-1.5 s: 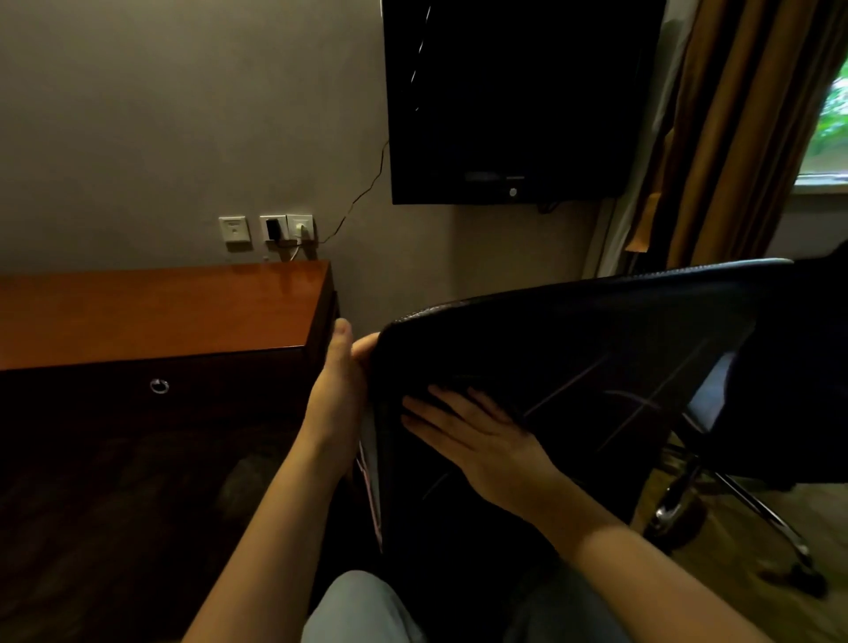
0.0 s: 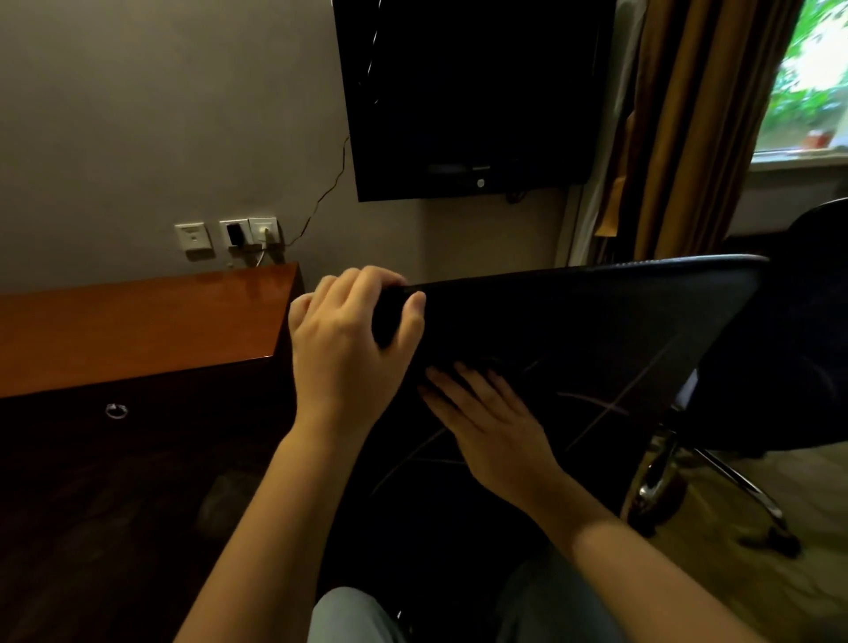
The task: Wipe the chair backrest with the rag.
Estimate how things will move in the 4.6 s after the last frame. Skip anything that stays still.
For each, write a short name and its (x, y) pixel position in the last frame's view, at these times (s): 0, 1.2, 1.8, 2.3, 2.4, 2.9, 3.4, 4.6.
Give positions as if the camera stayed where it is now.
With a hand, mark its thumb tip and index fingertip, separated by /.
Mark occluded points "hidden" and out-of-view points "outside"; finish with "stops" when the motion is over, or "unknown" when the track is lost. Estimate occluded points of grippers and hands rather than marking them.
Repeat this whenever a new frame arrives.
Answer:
black office chair: (537, 404) (476, 424) (472, 421) (464, 443) (458, 423) (476, 412) (470, 410) (468, 412)
dark rag: (470, 395) (559, 360) (558, 352) (482, 343) (517, 365) (566, 292) (631, 364) (567, 382)
left hand: (412, 292)/(396, 286) (369, 287)/(360, 288) (356, 286)/(360, 286) (335, 292)/(336, 289) (332, 292)/(338, 286) (375, 250)/(363, 276) (444, 270)/(429, 286) (420, 267)/(410, 283)
right hand: (464, 417)/(425, 376) (517, 364)/(536, 312) (516, 364)/(521, 313) (443, 377)/(420, 331) (489, 387)/(460, 345) (534, 324)/(549, 270) (599, 372)/(592, 333) (543, 391)/(505, 362)

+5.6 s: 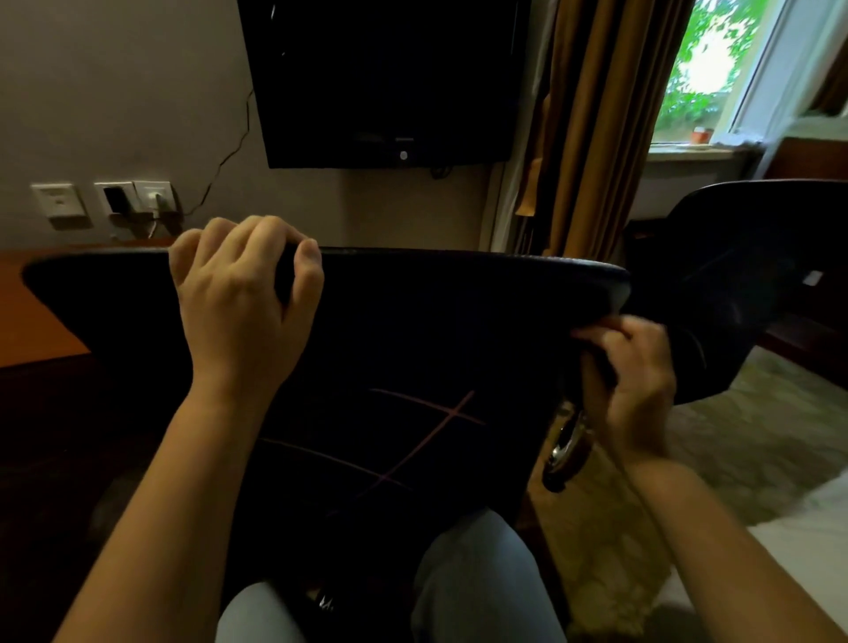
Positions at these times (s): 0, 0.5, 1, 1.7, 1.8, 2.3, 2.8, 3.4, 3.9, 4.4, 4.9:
dark rag: (596, 361) (587, 416) (643, 314) (548, 262) (589, 272) (558, 392) (590, 374) (624, 340) (602, 379) (540, 447) (556, 374)
left hand: (295, 230)/(290, 251) (300, 232)/(294, 253) (300, 232)/(292, 252) (303, 232)/(294, 250) (311, 232)/(301, 250) (303, 231)/(293, 249) (306, 229)/(294, 250) (309, 232)/(296, 250) (301, 230)/(289, 251) (314, 234)/(300, 251) (307, 230)/(295, 247)
right hand: (584, 336)/(581, 326) (585, 412)/(572, 392) (633, 314)/(644, 278) (561, 272)/(548, 230) (597, 277)/(594, 241) (549, 378)/(546, 364) (581, 357)/(574, 343) (614, 327)/(611, 312) (593, 369)/(585, 348) (534, 440)/(520, 424) (545, 363)/(534, 345)

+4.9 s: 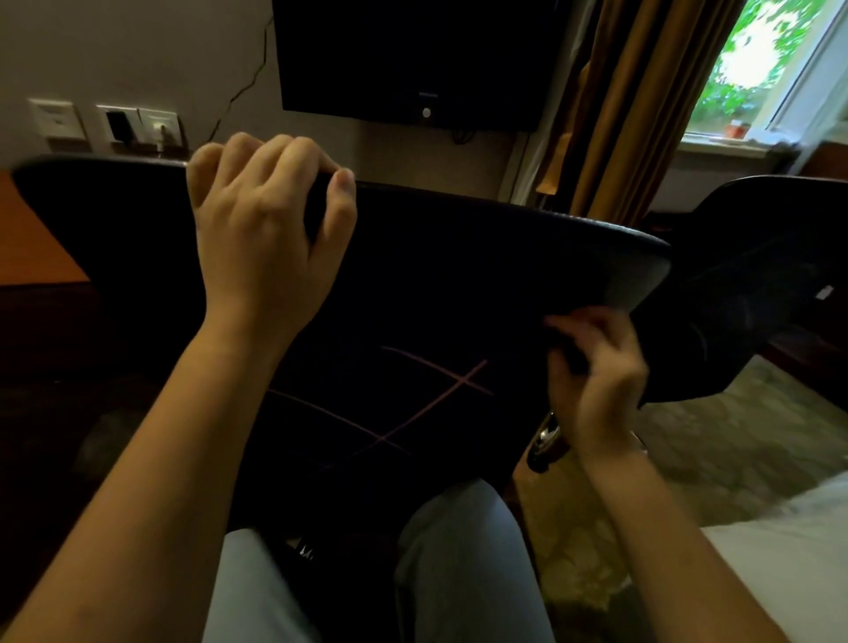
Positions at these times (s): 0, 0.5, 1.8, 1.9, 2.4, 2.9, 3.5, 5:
black office chair: (374, 351) (374, 352) (371, 353) (368, 351) (374, 350) (395, 376) (379, 336) (397, 304)
dark rag: (572, 351) (568, 341) (507, 410) (528, 380) (515, 376) (511, 389) (524, 384) (527, 388)
left hand: (330, 156)/(312, 177) (331, 158)/(314, 178) (338, 159)/(323, 180) (332, 162)/(317, 183) (340, 165)/(328, 181) (338, 294)/(313, 196) (320, 492)/(308, 445) (352, 475)/(351, 461)
right hand: (562, 338)/(552, 318) (550, 327)/(543, 304) (505, 398)/(488, 386) (518, 374)/(506, 353) (503, 362)/(512, 332) (492, 388)/(506, 343) (519, 371)/(539, 346) (508, 389)/(528, 361)

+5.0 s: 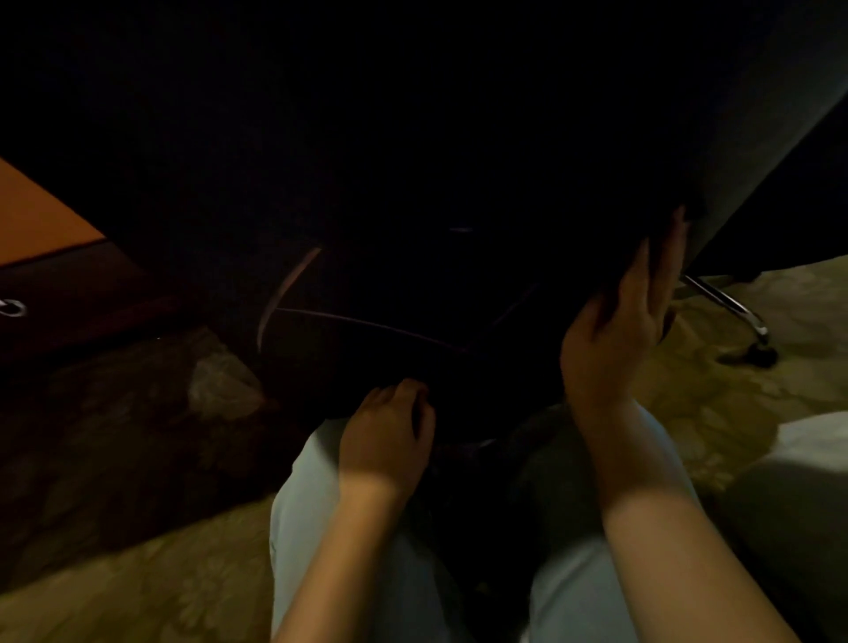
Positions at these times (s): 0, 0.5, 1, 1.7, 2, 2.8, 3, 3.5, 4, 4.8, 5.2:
black office chair: (444, 186) (445, 186) (438, 185) (442, 180) (457, 174) (459, 185) (462, 182) (454, 179) (443, 186) (466, 189) (476, 190)
dark rag: (643, 265) (551, 270) (546, 269) (526, 275) (551, 271) (510, 279) (591, 258) (498, 271) (476, 277) (428, 292) (547, 255)
left hand: (426, 399)/(422, 383) (434, 394)/(427, 374) (438, 395)/(432, 372) (426, 417)/(419, 386) (389, 389)/(371, 363) (319, 408)/(270, 364) (324, 406)/(272, 363) (322, 392)/(262, 354) (306, 386)/(256, 350) (311, 386)/(288, 355) (318, 385)/(303, 362)
right hand: (613, 271)/(643, 227) (537, 283)/(541, 233) (527, 284)/(538, 233) (502, 297)/(517, 241) (534, 293)/(537, 236) (498, 298)/(496, 237) (572, 256)/(613, 208) (489, 289)/(479, 235) (460, 297)/(462, 242) (421, 307)/(391, 266) (528, 265)/(563, 206)

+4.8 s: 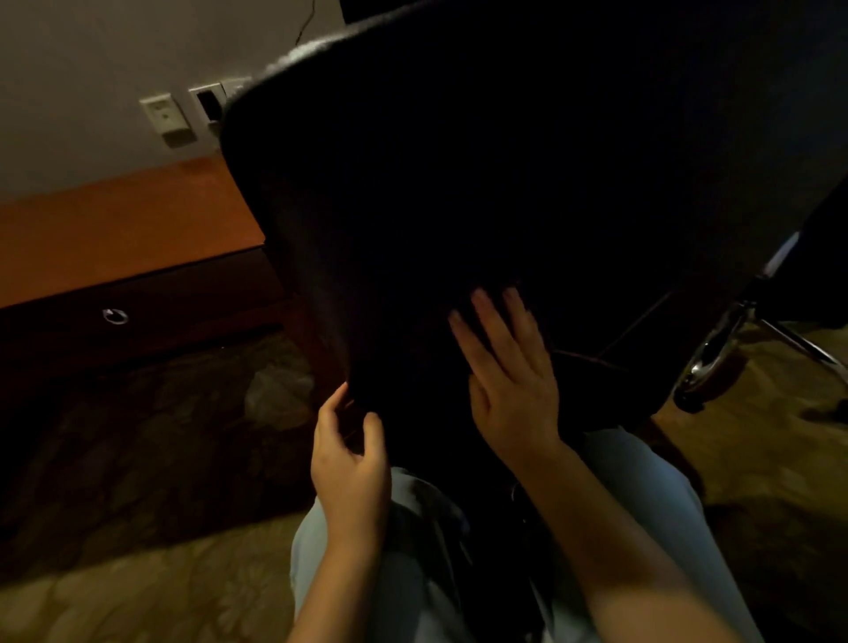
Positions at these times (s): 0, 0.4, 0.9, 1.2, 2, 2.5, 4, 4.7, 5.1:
black office chair: (530, 232) (541, 234) (559, 230) (557, 231) (562, 232) (560, 227) (539, 234) (534, 236) (534, 239)
dark rag: (490, 331) (613, 301) (520, 290) (553, 234) (346, 339) (389, 277) (519, 338) (564, 328) (381, 396)
left hand: (370, 412)/(351, 380) (377, 411)/(365, 388) (376, 409)/(366, 386) (373, 411)/(363, 387) (358, 411)/(364, 389) (356, 414)/(365, 387) (357, 417)/(366, 391) (356, 413)/(364, 389) (354, 415)/(373, 404)
right hand: (482, 345)/(457, 305) (592, 309)/(632, 254) (506, 306)/(491, 249) (514, 259)/(550, 170) (372, 361)/(324, 326) (420, 283)/(387, 222) (490, 350)/(517, 296) (533, 336)/(566, 286) (409, 416)/(376, 375)

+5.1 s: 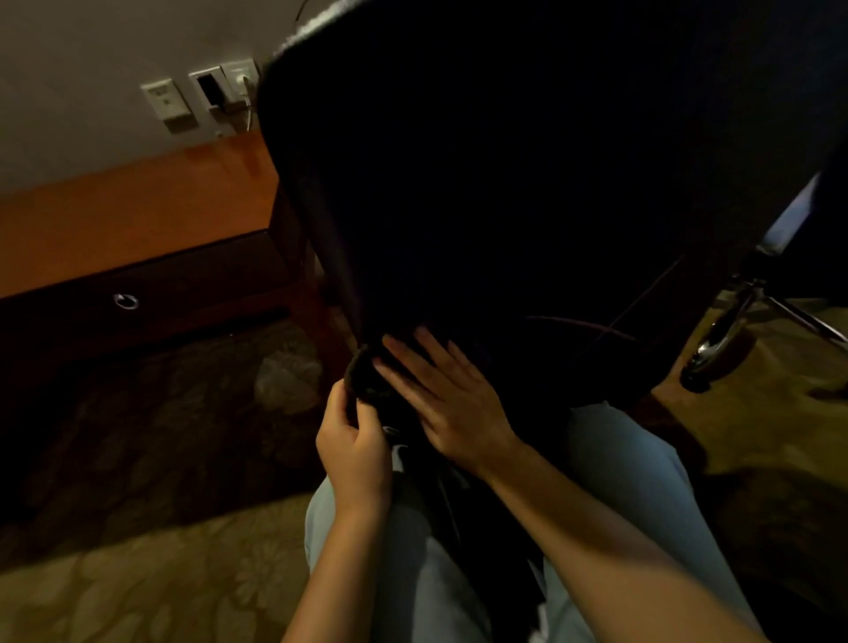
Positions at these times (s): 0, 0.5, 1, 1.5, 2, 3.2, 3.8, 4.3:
dark rag: (387, 371) (479, 332) (427, 374) (363, 325) (458, 322) (481, 362) (412, 383) (500, 354)
left hand: (362, 390)/(380, 378) (364, 391)/(373, 367) (362, 390)/(371, 366) (352, 389)/(370, 369) (348, 388)/(369, 366) (378, 392)/(388, 384) (390, 393)/(398, 384) (400, 389)/(404, 374)
right hand: (414, 391)/(382, 350) (466, 347)/(458, 292) (443, 367)/(428, 347) (391, 332)/(370, 304) (459, 305)/(438, 285) (478, 366)/(460, 333) (436, 377)/(421, 358) (486, 350)/(483, 321)

